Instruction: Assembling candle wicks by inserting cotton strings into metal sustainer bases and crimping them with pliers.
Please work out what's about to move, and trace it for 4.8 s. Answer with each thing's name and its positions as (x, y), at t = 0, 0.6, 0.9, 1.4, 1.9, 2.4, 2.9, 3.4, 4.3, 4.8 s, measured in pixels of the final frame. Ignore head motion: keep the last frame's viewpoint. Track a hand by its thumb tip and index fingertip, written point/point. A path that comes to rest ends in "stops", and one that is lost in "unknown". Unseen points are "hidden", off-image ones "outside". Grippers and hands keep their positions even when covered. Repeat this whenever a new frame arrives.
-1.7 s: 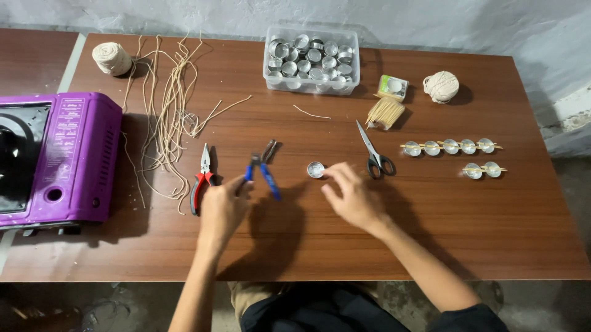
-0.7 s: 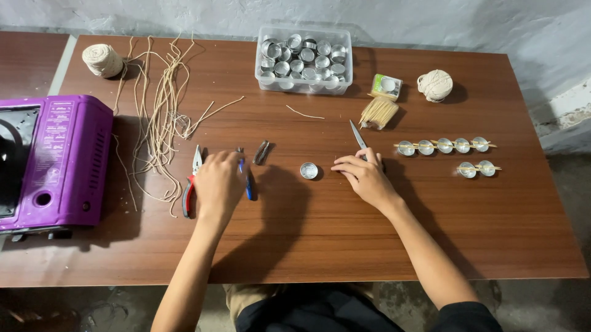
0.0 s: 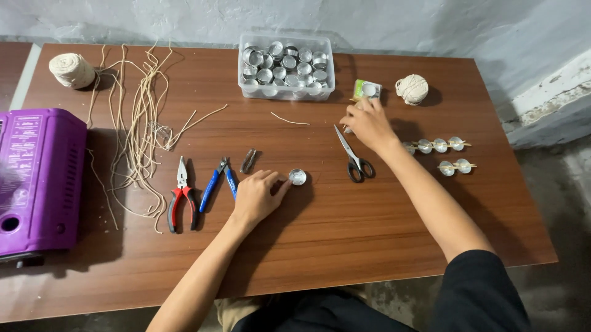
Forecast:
pair of wooden toothpicks: hidden hidden hidden hidden (331, 156) (303, 160) (302, 159) (301, 158) (307, 164) (308, 166)
left hand: (287, 184)/(282, 183) (288, 188)/(283, 186) (288, 188)/(283, 186) (289, 188)/(283, 186) (300, 173)/(299, 163) (307, 169)/(306, 158) (307, 169)/(303, 159) (305, 167)/(300, 158) (312, 175)/(308, 165) (312, 176)/(308, 168)
right hand: (345, 125)/(344, 124) (345, 123)/(347, 123) (345, 126)/(349, 126) (344, 129)/(349, 130) (339, 148)/(338, 144) (323, 162)/(322, 157) (326, 168)/(331, 165) (336, 173)/(338, 164) (321, 176)/(325, 177) (318, 180)/(320, 177)

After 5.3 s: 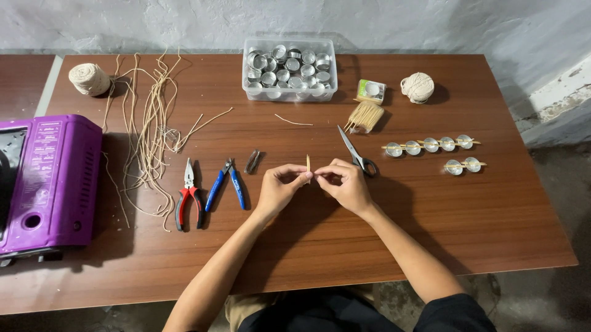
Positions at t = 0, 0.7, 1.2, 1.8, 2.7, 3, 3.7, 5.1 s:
pair of wooden toothpicks: (308, 168) (307, 168) (303, 166) (303, 169) (321, 193) (323, 193) (318, 180) (319, 183)
left hand: (313, 175)/(309, 167) (311, 175)/(307, 168) (311, 172)/(306, 168) (310, 173)/(309, 171) (324, 198)/(323, 191) (323, 200)/(323, 192) (322, 189)/(320, 181) (318, 179)/(320, 184)
right hand: (319, 178)/(315, 173) (322, 178)/(319, 178) (313, 176)/(314, 172) (314, 174)/(314, 170) (344, 152)/(345, 153) (337, 158)/(341, 158) (319, 176)/(324, 176) (320, 175)/(326, 174)

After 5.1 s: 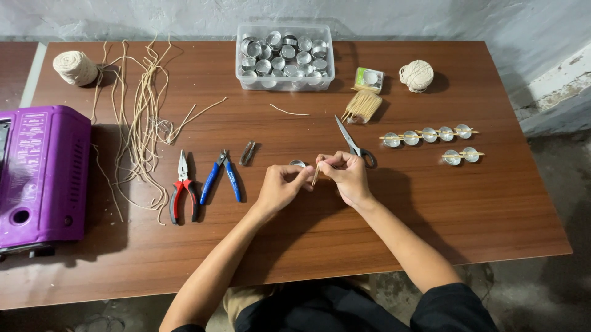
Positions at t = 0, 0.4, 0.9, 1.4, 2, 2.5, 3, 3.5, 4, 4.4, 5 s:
pair of wooden toothpicks: (316, 173) (313, 176) (313, 176) (310, 179) (316, 175) (321, 188) (320, 186) (316, 172) (318, 173) (318, 171) (315, 169)
left hand: (314, 169)/(317, 174) (313, 169)/(314, 175) (311, 169)/(312, 180) (311, 174)/(308, 184) (319, 181)/(319, 177) (326, 187)/(328, 187) (323, 185)/(326, 186) (317, 177)/(320, 173) (317, 179)/(320, 177) (318, 179)/(322, 176) (316, 175)/(318, 170)
right hand: (316, 165)/(323, 164) (312, 170)/(317, 169) (311, 172)/(317, 169) (311, 175)/(317, 171) (313, 172)/(320, 171) (320, 179)/(332, 178) (322, 176)/(332, 176) (315, 169)/(323, 155) stops

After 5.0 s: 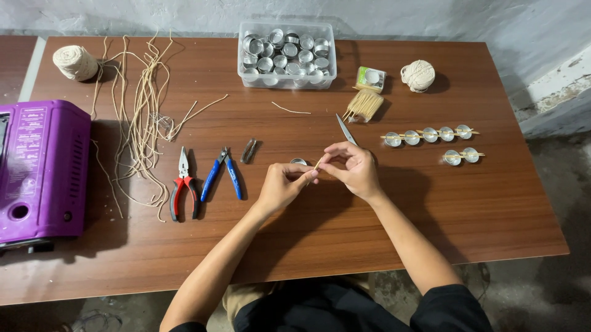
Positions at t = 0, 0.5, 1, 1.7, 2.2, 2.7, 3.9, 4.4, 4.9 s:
pair of wooden toothpicks: (317, 167) (318, 174) (320, 178) (315, 168) (312, 166) stops
left hand: (318, 173)/(320, 168) (315, 182)/(319, 178) (320, 183)/(323, 184) (314, 174)/(312, 172) (310, 171)/(310, 168) (312, 170)/(313, 162) (312, 166)/(316, 162) stops
right hand: (318, 168)/(322, 152) (321, 174)/(320, 162) (320, 178)/(321, 176) (319, 169)/(320, 163) (319, 164)/(318, 160) (318, 162)/(317, 159) stops

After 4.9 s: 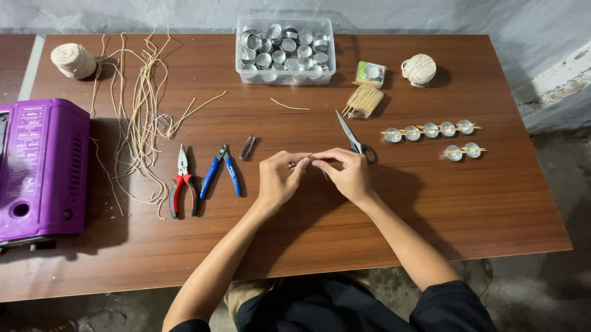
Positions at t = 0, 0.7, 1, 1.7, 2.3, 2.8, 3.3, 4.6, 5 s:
pair of wooden toothpicks: (309, 160) (313, 162) (313, 162) (317, 167) (313, 165) (312, 161) (305, 161) (306, 169) (304, 178)
left hand: (311, 160)/(312, 156) (315, 165)/(315, 161) (316, 165)/(318, 161) (318, 168)/(318, 166) (313, 167)/(315, 165) (311, 164)/(309, 162) (307, 163)/(290, 168) (305, 158)/(305, 155) (313, 165)/(311, 166)
right hand: (313, 161)/(312, 156) (317, 161)/(317, 165) (317, 161)/(316, 165) (322, 168)/(320, 171) (320, 168)/(319, 161) (318, 162)/(316, 158) (311, 157)/(309, 156) (313, 161)/(312, 165) (314, 167)/(314, 168)

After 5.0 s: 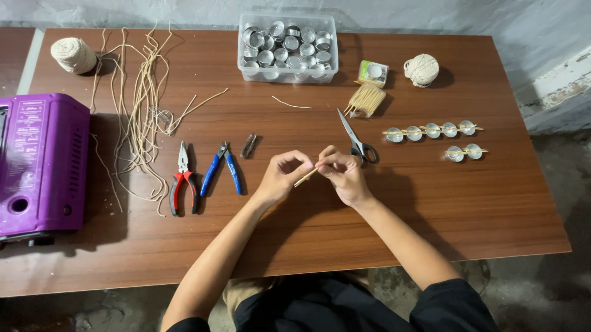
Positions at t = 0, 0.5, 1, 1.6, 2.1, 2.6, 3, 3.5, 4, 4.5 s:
pair of wooden toothpicks: (306, 177) (308, 164) (307, 153) (309, 168) (307, 161) (306, 154) (309, 161) (307, 176) (304, 164) (305, 153)
right hand: (316, 166)/(316, 167) (322, 158)/(320, 153) (318, 152)/(319, 149) (315, 162)/(315, 164) (322, 155)/(321, 157) (318, 152)/(319, 153) (317, 156)/(315, 157) (316, 168)/(317, 169) (317, 158)/(316, 159) (317, 153)/(318, 153)

